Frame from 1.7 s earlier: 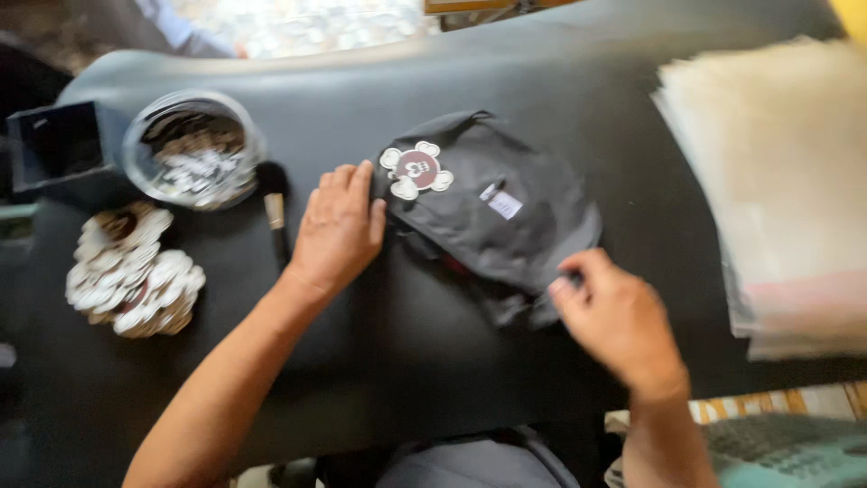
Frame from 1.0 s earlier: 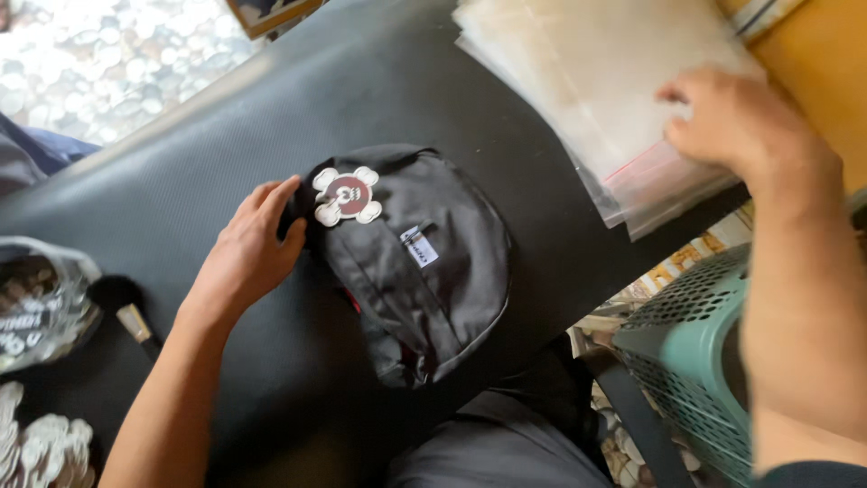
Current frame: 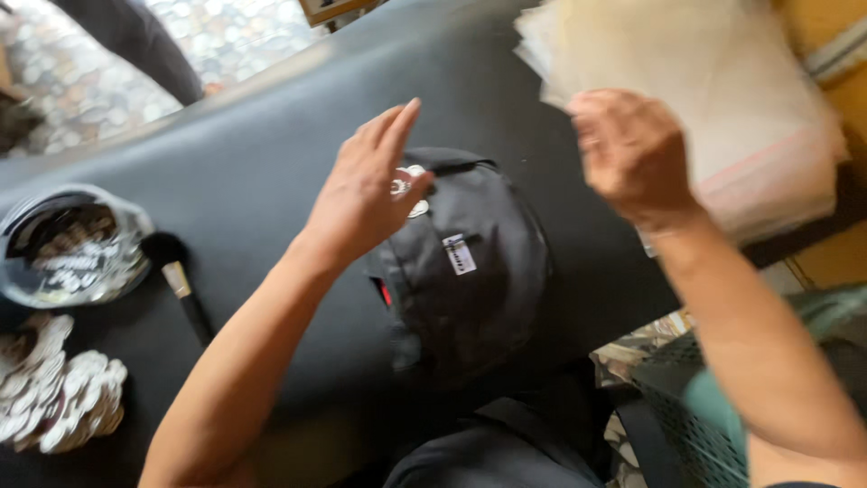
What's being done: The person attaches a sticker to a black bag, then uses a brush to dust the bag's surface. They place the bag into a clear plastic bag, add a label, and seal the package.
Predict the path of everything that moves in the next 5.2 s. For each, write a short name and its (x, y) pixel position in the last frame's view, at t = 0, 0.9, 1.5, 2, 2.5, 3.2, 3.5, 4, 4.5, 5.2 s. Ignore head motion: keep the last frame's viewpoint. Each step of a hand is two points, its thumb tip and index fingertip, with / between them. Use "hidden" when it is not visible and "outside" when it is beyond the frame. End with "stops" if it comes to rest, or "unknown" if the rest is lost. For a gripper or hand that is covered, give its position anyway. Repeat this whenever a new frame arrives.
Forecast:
black fabric bag with skull tag: (458, 264) (458, 264) (458, 264) (458, 264) (458, 264) (481, 297) (492, 305) (494, 300) (482, 291) (444, 254)
clear plastic zip bag: (650, 75) (427, 101) (386, 95) (364, 104) (369, 99) (369, 107) (374, 110) (380, 107) (385, 113) (393, 115)
left hand: (428, 176)/(416, 107) (352, 191)/(333, 202) (352, 127)/(281, 81) (393, 150)/(364, 109) (368, 159)/(367, 168) (379, 172)/(379, 186) (390, 178)/(383, 186) (402, 178)/(400, 182) (409, 193)/(401, 200) (406, 210)/(402, 213)
right hand: (586, 122)/(574, 113) (465, 141)/(465, 110) (456, 152)/(446, 142) (460, 152)/(446, 139) (464, 180)/(484, 135) (559, 244)/(562, 214) (579, 265)/(586, 234) (579, 265)/(585, 238) (558, 236)/(560, 207) (521, 234)/(532, 196)

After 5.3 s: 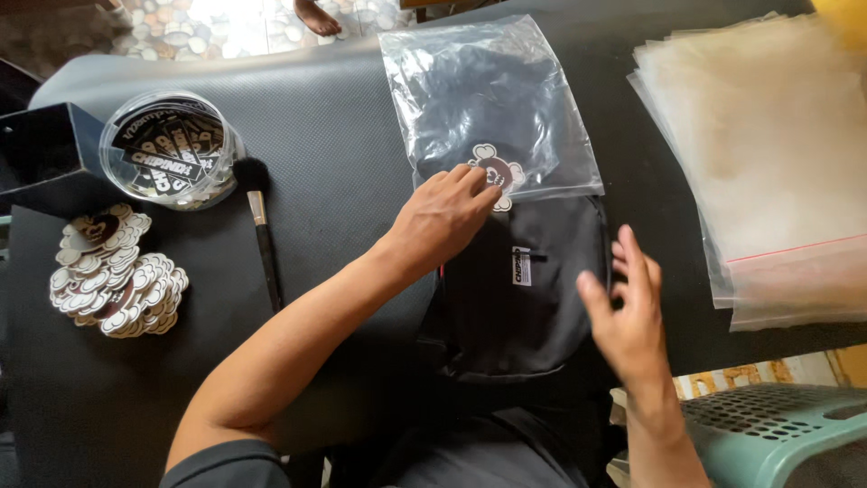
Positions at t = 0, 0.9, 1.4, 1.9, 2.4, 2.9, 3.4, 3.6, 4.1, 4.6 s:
black fabric bag with skull tag: (518, 247) (510, 238) (511, 232) (509, 223) (499, 191) (483, 171) (485, 170) (476, 157) (468, 156) (469, 169)
clear plastic zip bag: (488, 108) (478, 111) (474, 112) (472, 112) (466, 111) (442, 114) (455, 117) (455, 118) (453, 109) (452, 104)
left hand: (488, 201)/(487, 202) (417, 237)/(428, 206) (413, 225)/(428, 205) (415, 218)/(425, 211) (421, 219)/(434, 210) (437, 222)/(439, 196) (513, 180)/(519, 172) (512, 191)/(521, 184) (507, 185)/(513, 159) (413, 216)/(394, 189)
right hand: (585, 280)/(630, 232) (544, 359)/(542, 312) (546, 350)/(538, 309) (549, 332)/(543, 297) (549, 282)/(544, 243) (550, 273)/(543, 248) (537, 291)/(526, 271) (525, 281)/(516, 264) (563, 216)/(592, 184) (535, 178)/(550, 159)

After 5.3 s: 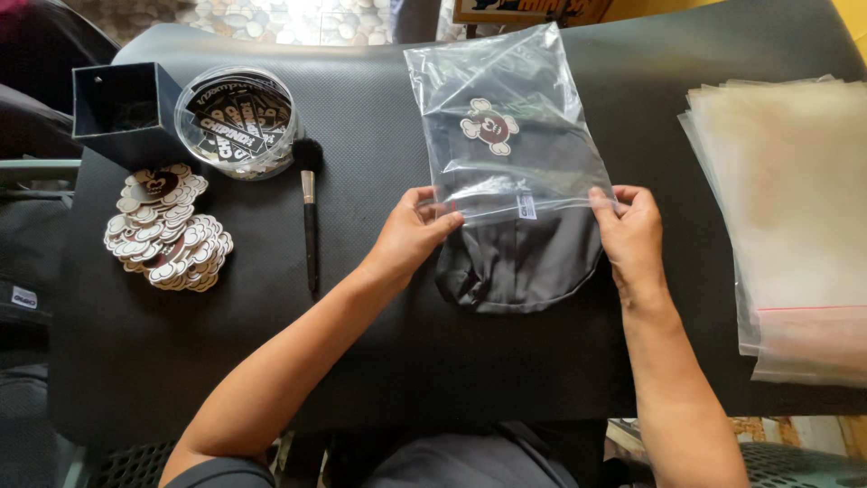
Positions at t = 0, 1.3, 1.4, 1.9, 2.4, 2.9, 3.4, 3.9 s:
black fabric bag with skull tag: (515, 192) (512, 176) (510, 173) (508, 169) (505, 159) (493, 156) (490, 149) (490, 148)
clear plastic zip bag: (508, 129) (510, 143) (508, 141) (506, 139) (499, 135) (489, 144) stops
left hand: (463, 217)/(440, 193) (441, 226)/(434, 215) (440, 224)/(432, 213) (441, 235)/(431, 219) (450, 250)/(437, 224) (437, 243)/(419, 216) (424, 241)/(424, 216) (432, 239)/(441, 219)
right hand: (594, 192)/(608, 192) (512, 278)/(508, 265) (518, 273)/(517, 258) (521, 273)/(512, 259) (516, 250)/(514, 239) (502, 254)/(534, 194) (511, 253)/(516, 210) (506, 250)/(506, 212)

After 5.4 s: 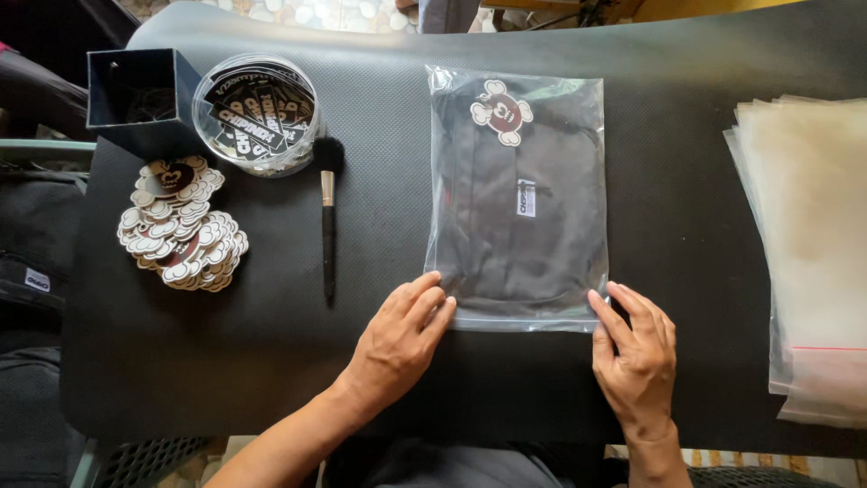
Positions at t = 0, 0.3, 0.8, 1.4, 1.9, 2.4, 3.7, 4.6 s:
left hand: (438, 313)/(450, 303) (441, 322)/(454, 309) (485, 330)/(470, 278) (493, 164)/(460, 116) (479, 178)/(445, 129) (483, 167)/(451, 116) (511, 261)/(486, 247) (531, 292)/(521, 286)
right hand: (603, 317)/(592, 295) (608, 325)/(594, 296) (580, 304)/(588, 271) (550, 221)/(576, 176) (477, 168)/(481, 157) (262, 140)/(271, 111) (629, 255)/(633, 246) (516, 283)/(522, 265)

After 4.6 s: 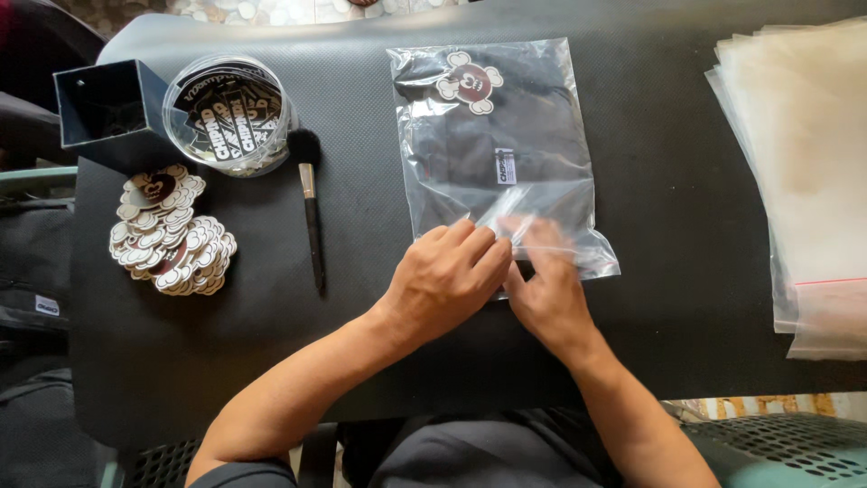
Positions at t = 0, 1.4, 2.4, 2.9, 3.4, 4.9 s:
left hand: (505, 253)/(496, 249) (420, 296)/(409, 263) (416, 288)/(418, 256) (439, 295)/(448, 272) (434, 295)/(442, 285) (420, 312)/(430, 295)
right hand: (495, 248)/(499, 230) (606, 275)/(610, 252) (599, 266)/(611, 277) (478, 298)/(484, 264) (465, 267)/(463, 254) (604, 270)/(617, 289)

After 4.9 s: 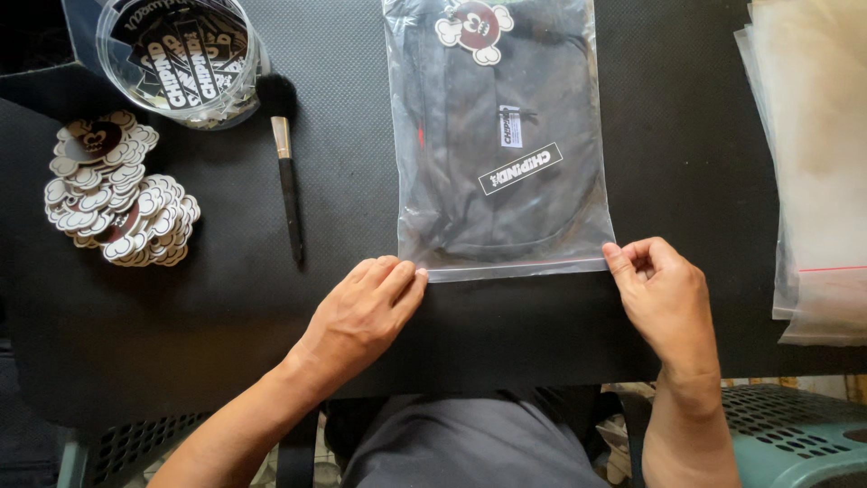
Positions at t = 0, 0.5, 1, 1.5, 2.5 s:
left hand: (410, 291)/(422, 273) (416, 287)/(417, 280) (501, 286)/(531, 261) (514, 283)/(524, 265) (529, 286)/(522, 265)

